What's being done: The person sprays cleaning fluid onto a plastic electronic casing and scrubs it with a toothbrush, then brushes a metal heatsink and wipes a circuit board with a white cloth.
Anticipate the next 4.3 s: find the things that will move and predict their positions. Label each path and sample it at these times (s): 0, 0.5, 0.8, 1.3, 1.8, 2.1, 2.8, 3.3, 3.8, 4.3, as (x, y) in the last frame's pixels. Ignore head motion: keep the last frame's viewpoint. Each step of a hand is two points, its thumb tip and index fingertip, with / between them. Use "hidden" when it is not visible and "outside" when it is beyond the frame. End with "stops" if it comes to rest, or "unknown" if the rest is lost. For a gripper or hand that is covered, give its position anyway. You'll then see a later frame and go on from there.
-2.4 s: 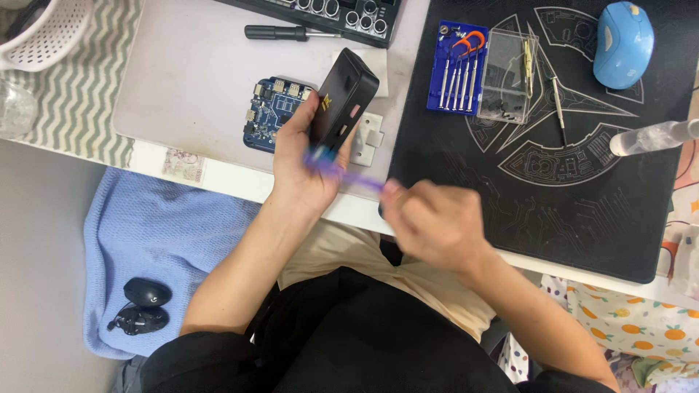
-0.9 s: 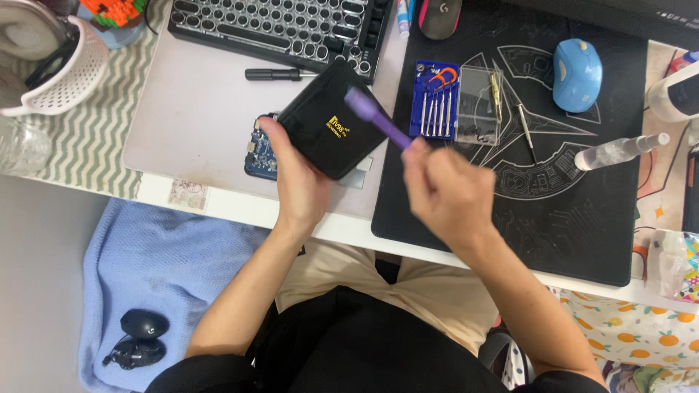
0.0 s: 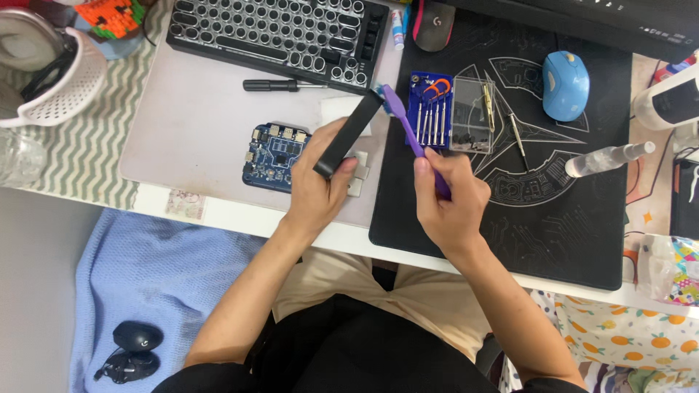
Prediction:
black plastic casing: (349, 132) (328, 122) (324, 116) (215, 116) (213, 134) (222, 130) stops
purple toothbrush: (416, 145) (436, 177) (442, 186) (444, 189) (442, 189) (439, 188) (442, 185) (442, 185) (436, 184) (460, 126)
metal heatsink plate: (358, 175) (358, 175) (358, 175) (358, 175) (358, 175) (358, 175) (361, 177) (381, 165) (431, 76) (413, 89)
left hand: (357, 159)/(350, 127) (299, 112)/(315, 97) (264, 101)/(314, 92) (256, 147)/(202, 77) (243, 176)/(195, 93) (249, 154)/(210, 76) (352, 205)/(378, 144) (360, 205)/(371, 116) (383, 76)/(437, 47) (368, 66)/(426, 61)
right hand: (426, 161)/(424, 166) (444, 186)/(447, 178) (446, 192)/(451, 183) (434, 190)/(441, 170) (434, 191)/(442, 171) (431, 191)/(439, 169) (439, 181)/(446, 167) (437, 163)/(442, 142) (435, 185)/(438, 184) (463, 132)/(468, 129)

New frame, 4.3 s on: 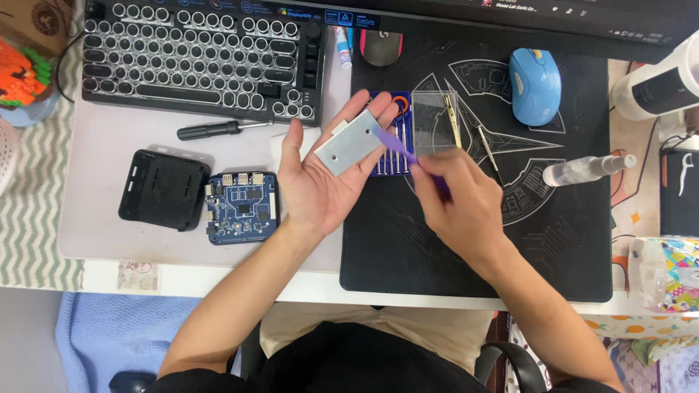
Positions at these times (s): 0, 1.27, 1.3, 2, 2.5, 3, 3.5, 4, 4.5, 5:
purple toothbrush: (415, 162) (328, 253) (337, 240) (316, 237) (315, 231) (354, 223) (331, 225) (310, 251) (399, 213) (402, 219)
metal heatsink plate: (349, 142) (289, 226) (287, 228) (278, 235) (272, 234) (295, 216) (288, 237) (278, 234) (79, 222) (123, 198)
left hand: (296, 117)/(366, 95) (248, 219)/(286, 176) (245, 222)/(283, 179) (236, 225)/(280, 185) (213, 221)/(284, 191) (307, 236)/(245, 171) (220, 206)/(306, 184) (258, 214)/(303, 181) (45, 214)/(55, 185) (130, 190)/(145, 180)
right hand: (419, 168)/(424, 166) (339, 254)/(355, 269) (344, 246)/(363, 266) (321, 242)/(331, 252) (321, 241)/(330, 248) (318, 244)/(322, 211) (331, 230)/(326, 220) (318, 252)/(334, 262) (399, 212)/(399, 214) (400, 214)/(401, 217)

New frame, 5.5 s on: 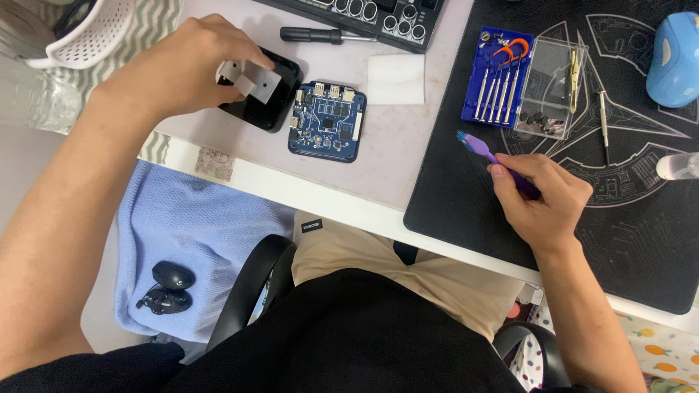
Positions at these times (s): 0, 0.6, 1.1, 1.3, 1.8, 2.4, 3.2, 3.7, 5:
purple toothbrush: (501, 166) (497, 167) (506, 165) (509, 163) (503, 164) (502, 165) (504, 165) (586, 148) (549, 140)
blue circuit board: (327, 121) (327, 121) (338, 126) (341, 127) (381, 149) (383, 149) (422, 75) (551, 89) (516, 82)
left hand: (235, 99)/(271, 68) (247, 102)/(276, 64) (336, 174)/(354, 78) (343, 166)/(363, 86) (383, 187)/(408, 133) (395, 192)/(415, 128) (450, 98)/(403, 58) (549, 126)/(576, 58) (365, 201)/(402, 101)
right hand: (497, 162)/(498, 161) (494, 163)/(496, 160) (505, 156)/(507, 160) (508, 156)/(509, 158) (503, 158)/(505, 159) (502, 159)/(505, 161) (503, 160)/(505, 162) (604, 154)/(598, 158) (563, 147)/(558, 152)

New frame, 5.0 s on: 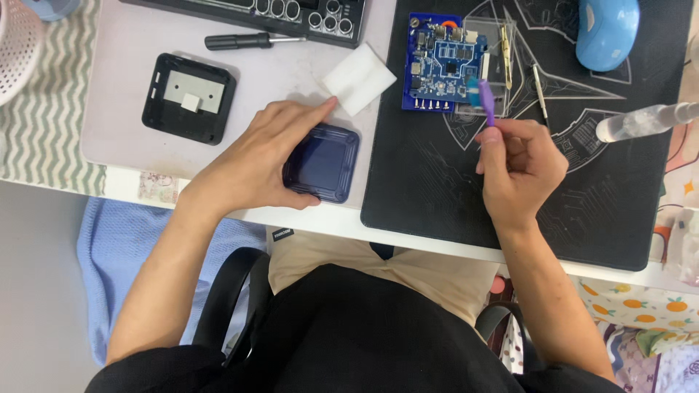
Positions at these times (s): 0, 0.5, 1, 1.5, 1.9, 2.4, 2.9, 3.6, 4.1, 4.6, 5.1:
purple toothbrush: (490, 120) (460, 137) (466, 152) (466, 152) (466, 152) (466, 152) (466, 152) (466, 152) (445, 149) (351, 176) (373, 139)
translucent dark blue plastic cover: (322, 163) (321, 140) (400, 128) (367, 158) (323, 174) (301, 166) (293, 162) (305, 151) (290, 142) (288, 149) (305, 145)
clear spray bottle: (647, 121) (647, 121) (647, 121) (643, 123) (370, 201) (408, 185) (632, 163) (598, 123) stops
left hand: (314, 206)/(332, 100) (305, 118)/(309, 103) (344, 75)/(430, 83) (318, 111)/(377, 101) (276, 118)/(346, 121) (256, 121)/(325, 105) (236, 119)/(311, 100) (250, 120)/(328, 90) (226, 121)/(300, 74) (239, 120)/(295, 88) (258, 119)/(314, 84)
right hand: (495, 127)/(491, 132) (458, 136)/(460, 135) (560, 143)/(574, 148) (629, 123)/outside (349, 209)/(338, 176) (380, 186)/(392, 157) (594, 150)/(620, 157) (642, 126)/(634, 140) (436, 158)/(444, 151) (350, 190)/(354, 201) (365, 149)/(379, 176)

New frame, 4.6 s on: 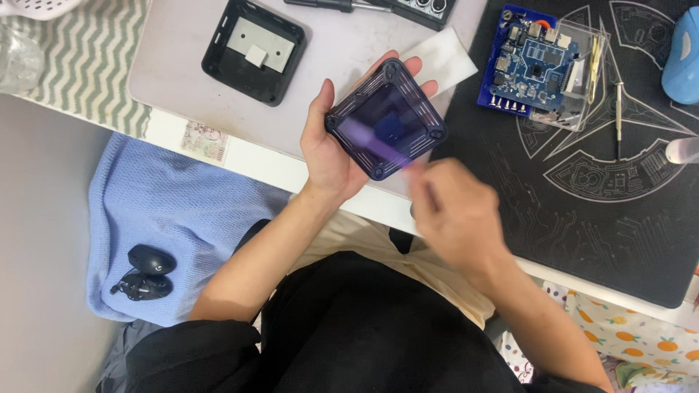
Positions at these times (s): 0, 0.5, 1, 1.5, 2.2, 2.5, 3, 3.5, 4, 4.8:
purple toothbrush: (402, 162) (440, 127) (390, 161) (384, 170) (390, 180) (424, 153) (399, 184) (453, 145) (406, 133) (441, 106)
translucent dark blue plastic cover: (386, 119) (391, 118) (395, 119) (393, 122) (380, 114) (371, 108) (357, 103) (357, 99) (335, 70) (366, 107)
left hand: (327, 78)/(394, 54) (344, 82)/(401, 55) (342, 84)/(402, 57) (334, 80)/(404, 57) (300, 73)/(397, 48) (281, 72)/(382, 38) (261, 70)/(359, 33) (263, 63)/(358, 28) (245, 41)/outside (308, 18)/(408, 51)
right hand: (415, 175)/(417, 188) (452, 134)/(462, 165) (405, 168)/(416, 188) (400, 184)/(405, 192) (401, 192)/(410, 206) (437, 164)/(450, 202) (408, 193)/(424, 216) (462, 155)/(469, 179) (421, 144)/(434, 159) (460, 107)/(473, 122)

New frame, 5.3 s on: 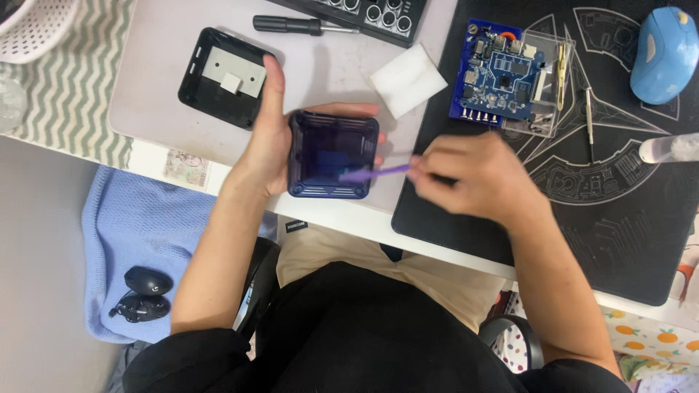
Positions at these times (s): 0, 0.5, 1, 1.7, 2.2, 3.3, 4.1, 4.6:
purple toothbrush: (400, 168) (377, 175) (407, 159) (443, 137) (396, 163) (385, 156) (355, 182) (395, 117)
translucent dark blue plastic cover: (333, 155) (349, 163) (359, 142) (397, 170) (347, 100) (340, 110) (297, 109) (309, 109)
left hand: (264, 59)/(377, 115) (300, 71)/(398, 121) (300, 80)/(392, 88) (382, 141)/(408, 155) (323, 89)/(346, 83) (295, 103)/(368, 70) (221, 119)/(285, 50) (246, 104)/(310, 56)
right hand: (409, 169)/(424, 180) (389, 174)/(420, 192) (394, 177)/(402, 154) (425, 127)/(422, 114) (405, 161)/(412, 159) (397, 156)/(410, 162) (371, 177)/(387, 183) (404, 126)/(419, 147)

